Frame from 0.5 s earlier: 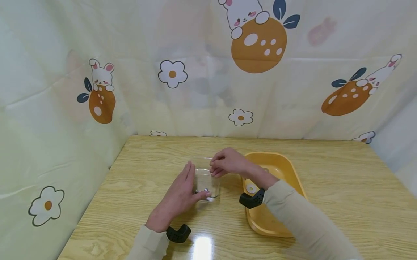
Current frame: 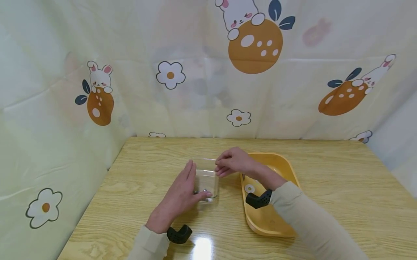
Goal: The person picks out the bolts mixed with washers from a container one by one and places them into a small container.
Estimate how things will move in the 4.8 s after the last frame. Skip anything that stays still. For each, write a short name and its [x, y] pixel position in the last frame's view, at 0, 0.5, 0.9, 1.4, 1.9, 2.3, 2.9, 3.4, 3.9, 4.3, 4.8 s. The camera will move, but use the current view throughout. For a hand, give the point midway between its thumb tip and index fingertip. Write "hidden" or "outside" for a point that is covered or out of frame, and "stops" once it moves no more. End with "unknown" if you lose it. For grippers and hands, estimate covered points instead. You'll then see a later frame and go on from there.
left hand: [210, 176] [217, 177] [224, 175] unknown
right hand: [223, 163] [231, 161] [238, 161] [247, 161] [254, 164] [253, 168] [250, 169] [248, 169] stops

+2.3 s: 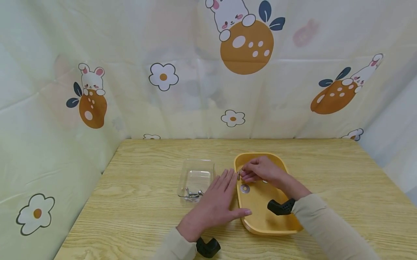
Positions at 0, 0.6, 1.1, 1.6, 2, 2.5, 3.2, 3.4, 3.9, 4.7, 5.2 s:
silver metal bolt: [238, 176] hidden hidden hidden hidden hidden hidden hidden hidden [245, 174] [247, 173]
left hand: [249, 189] [254, 195] [254, 196] unknown

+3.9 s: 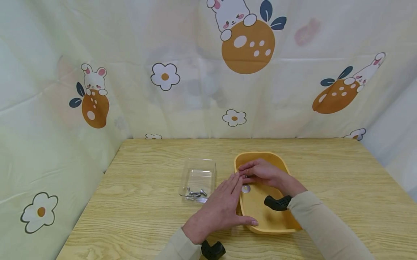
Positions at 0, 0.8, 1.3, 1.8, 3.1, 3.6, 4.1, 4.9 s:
silver metal bolt: hidden [246, 174] [248, 172] [248, 168] [221, 169] [211, 171] [204, 178] hidden
right hand: [246, 169] [249, 168] [250, 167] [250, 163] [223, 163] [213, 165] [206, 173] [203, 179]

